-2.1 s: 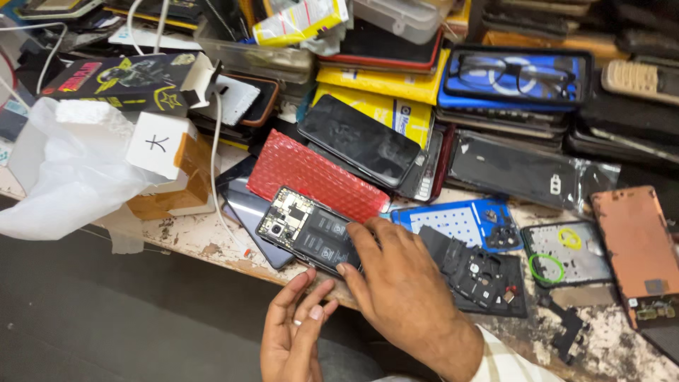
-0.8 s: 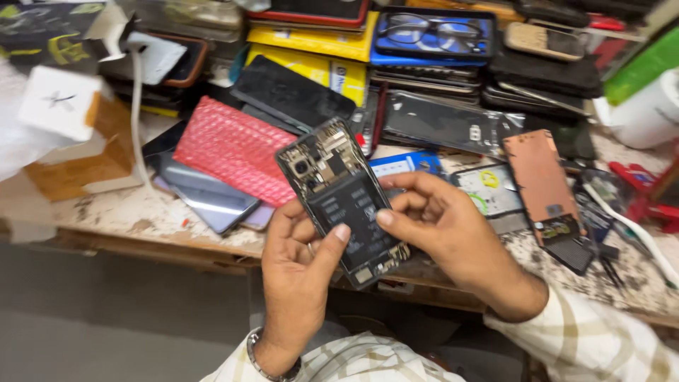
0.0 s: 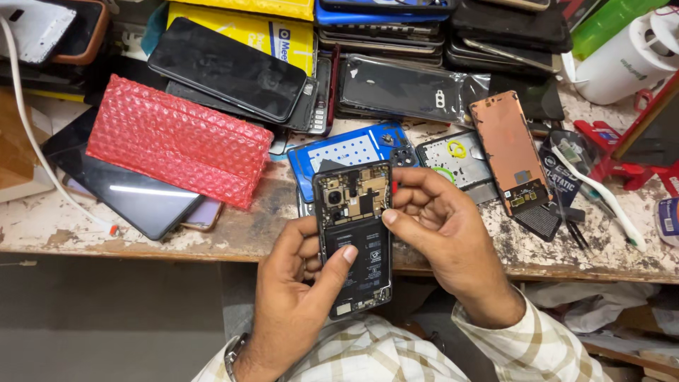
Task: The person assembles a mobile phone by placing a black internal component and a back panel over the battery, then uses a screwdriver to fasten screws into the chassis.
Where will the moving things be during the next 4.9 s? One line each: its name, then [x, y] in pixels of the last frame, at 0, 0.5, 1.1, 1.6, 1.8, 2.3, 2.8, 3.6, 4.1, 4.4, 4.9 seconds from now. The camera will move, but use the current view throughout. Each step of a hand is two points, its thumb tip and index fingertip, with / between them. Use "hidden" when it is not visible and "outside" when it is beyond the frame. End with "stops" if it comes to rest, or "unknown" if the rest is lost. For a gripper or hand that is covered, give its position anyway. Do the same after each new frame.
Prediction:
opened smartphone with exposed battery: [354, 240] [362, 238] [360, 244] [310, 197] [314, 195] [270, 189] [264, 180] [256, 190] [253, 190] [269, 182] [281, 191]
small black speaker cover: hidden hidden hidden hidden hidden hidden hidden hidden [398, 168] [415, 191] [334, 243]
left hand: [350, 253]/[339, 227] [357, 257]/[345, 227] [354, 259]/[344, 229] [304, 207]/[291, 181] [309, 209]/[293, 180] [262, 201]/[242, 179] [254, 196]/[240, 177] [245, 201]/[229, 181] [252, 204]/[231, 179] [284, 218]/[241, 164] [293, 222]/[262, 173]
right hand: [388, 216]/[385, 179] [391, 219]/[393, 187] [383, 220]/[384, 186] [385, 250]/[375, 228] [383, 249]/[378, 231] [407, 241]/[406, 214] [434, 210]/[437, 197] [347, 205]/[358, 168] [403, 169]/[404, 159] [413, 200]/[422, 189] [355, 251]/[346, 240]

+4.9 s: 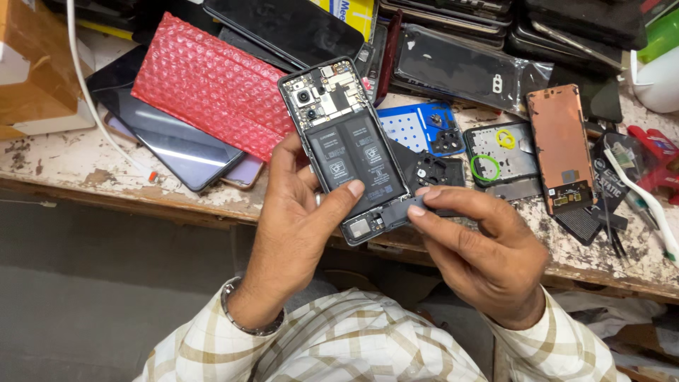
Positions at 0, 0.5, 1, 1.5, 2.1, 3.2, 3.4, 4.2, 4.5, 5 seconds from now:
opened smartphone with exposed battery: [346, 152] [343, 153] [351, 157] [353, 157] [346, 155] [343, 153] [340, 150] [372, 154] stops
small black speaker cover: [399, 212] [377, 225] [386, 231] [396, 238] [386, 233] [385, 230] [381, 225] [392, 229] stops
left hand: [356, 186]/[326, 131] [359, 198]/[324, 134] [373, 231]/[329, 137] [377, 239]/[326, 134] [381, 234]/[320, 138] [377, 229]/[315, 135] [363, 225]/[303, 131] [377, 220]/[343, 127] [382, 221]/[354, 129] [379, 222]/[356, 127]
right hand: [417, 224]/[417, 210] [407, 236]/[399, 222] [410, 250]/[405, 229] [433, 224]/[417, 221] [421, 227]/[410, 213] [412, 234]/[405, 209] [409, 230]/[414, 198] [414, 242]/[415, 216] [417, 243]/[420, 226] [414, 242]/[416, 214]

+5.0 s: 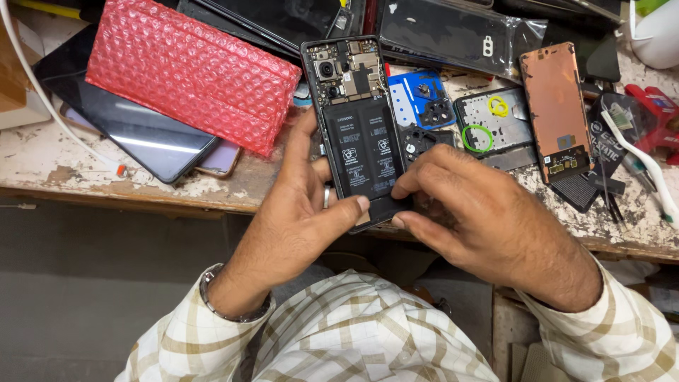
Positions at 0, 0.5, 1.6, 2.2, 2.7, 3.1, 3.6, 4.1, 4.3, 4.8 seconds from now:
opened smartphone with exposed battery: [355, 134] [365, 142] [368, 136] [358, 133] [364, 139] [358, 137] [350, 121] [350, 129] [347, 126] [342, 122]
left hand: [364, 204]/[332, 101] [367, 223]/[336, 112] [365, 222]/[330, 107] [367, 218]/[329, 108] [374, 224]/[335, 108] [368, 226]/[330, 111] [364, 221]/[310, 102] [366, 226]/[306, 106] [368, 226]/[308, 108] [375, 218]/[300, 108]
right hand: [402, 223]/[403, 193] [407, 233]/[413, 210] [421, 223]/[397, 206] [406, 218]/[395, 199] [413, 223]/[408, 201] [413, 227]/[412, 209] [405, 217]/[415, 158] [406, 216]/[414, 158] [405, 214]/[416, 157] [415, 205]/[416, 157]

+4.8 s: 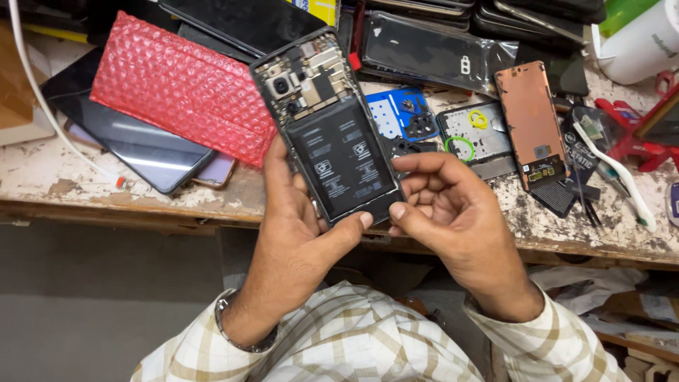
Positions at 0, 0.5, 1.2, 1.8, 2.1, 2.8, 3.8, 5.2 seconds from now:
opened smartphone with exposed battery: [329, 132] [320, 130] [330, 143] [323, 142] [301, 131] [279, 116] [314, 94] [372, 83]
small black speaker cover: [375, 211] [372, 217] [365, 222] [356, 216] [361, 211] [350, 194] [373, 163] [403, 130]
left hand: [361, 219]/[291, 120] [360, 226]/[292, 129] [363, 226]/[292, 143] [353, 221]/[281, 141] [352, 210]/[271, 131] [334, 198]/[257, 124] [353, 163]/[290, 87] [386, 119]/[374, 70]
right hand: [398, 207]/[398, 163] [403, 211]/[402, 192] [396, 212]/[397, 192] [386, 206]/[388, 186] [386, 204]/[385, 187] [421, 193]/[421, 171] [458, 175]/[464, 160] [497, 170]/[508, 153]

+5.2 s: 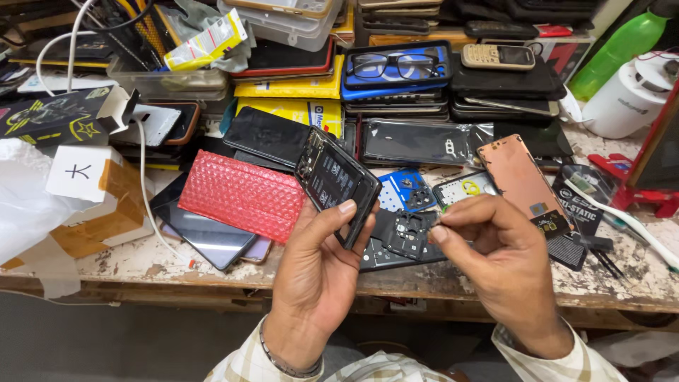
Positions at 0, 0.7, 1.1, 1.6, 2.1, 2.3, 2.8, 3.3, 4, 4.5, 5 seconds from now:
opened smartphone with exposed battery: [337, 187] [346, 191] [347, 195] [344, 195] [353, 197] [352, 196] [366, 220] [355, 245] [330, 259] [313, 249] [308, 252]
small black speaker cover: [362, 212] [378, 217] [385, 227] [387, 230] [394, 239] [397, 244] [388, 278] [371, 307] [349, 318] [335, 305] [331, 308]
black motherboard cover with graphite sheet: [400, 232] [400, 232] [400, 232] [400, 232] [400, 232] [400, 232] [400, 232] [400, 232] [400, 232] [376, 225] [375, 227]
small SIM tray: [441, 216] [416, 211] [403, 226] [399, 236] hidden hidden hidden hidden hidden hidden hidden
left hand: [346, 208]/[341, 178] [363, 213]/[346, 181] [369, 223]/[340, 177] [372, 227]/[333, 182] [381, 242]/[341, 187] [381, 248]/[337, 191] [384, 275]/[343, 207] [345, 253]/[337, 229] [325, 268]/[315, 242] [310, 256]/[299, 232] [303, 260]/[292, 237]
right hand: [441, 233]/[445, 220] [415, 222]/[427, 211] [412, 248]/[405, 239] [415, 254]/[406, 241] [408, 246]/[430, 204] [412, 256]/[420, 210] [406, 261]/[403, 237] [393, 288]/[390, 261] [428, 225]/[425, 211] [399, 254]/[402, 207] [399, 250]/[395, 205]

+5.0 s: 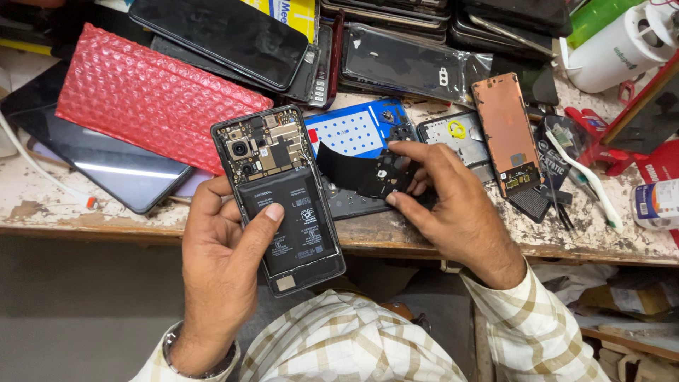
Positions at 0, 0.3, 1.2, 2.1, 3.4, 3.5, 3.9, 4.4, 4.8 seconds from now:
opened smartphone with exposed battery: [278, 201] [274, 204] [343, 209] [355, 222] [359, 236] [362, 236] [361, 239] [351, 241] [352, 241]
small black speaker cover: [310, 275] [306, 279] [339, 286] [347, 295] [360, 307] [362, 306] [356, 308] [341, 310] [344, 310]
black motherboard cover with graphite sheet: [368, 172] [390, 155] [407, 207] [357, 206] [363, 217] [367, 217] [367, 220] [355, 225] [359, 223]
left hand: [271, 211]/[255, 178] [267, 212]/[251, 183] [336, 206]/[333, 165] [336, 187]/[349, 187] [331, 176]/[346, 177] [334, 178]/[350, 184] [336, 178]/[343, 197] [333, 171]/[331, 196] [338, 169]/[332, 196]
right hand: [392, 202]/[395, 145] [421, 178]/[431, 129] [436, 152]/[423, 132] [383, 174]/[376, 144] [414, 169]/[404, 138] [410, 170]/[394, 149] [400, 172]/[394, 160] [393, 182]/[387, 166] [390, 176]/[389, 165]

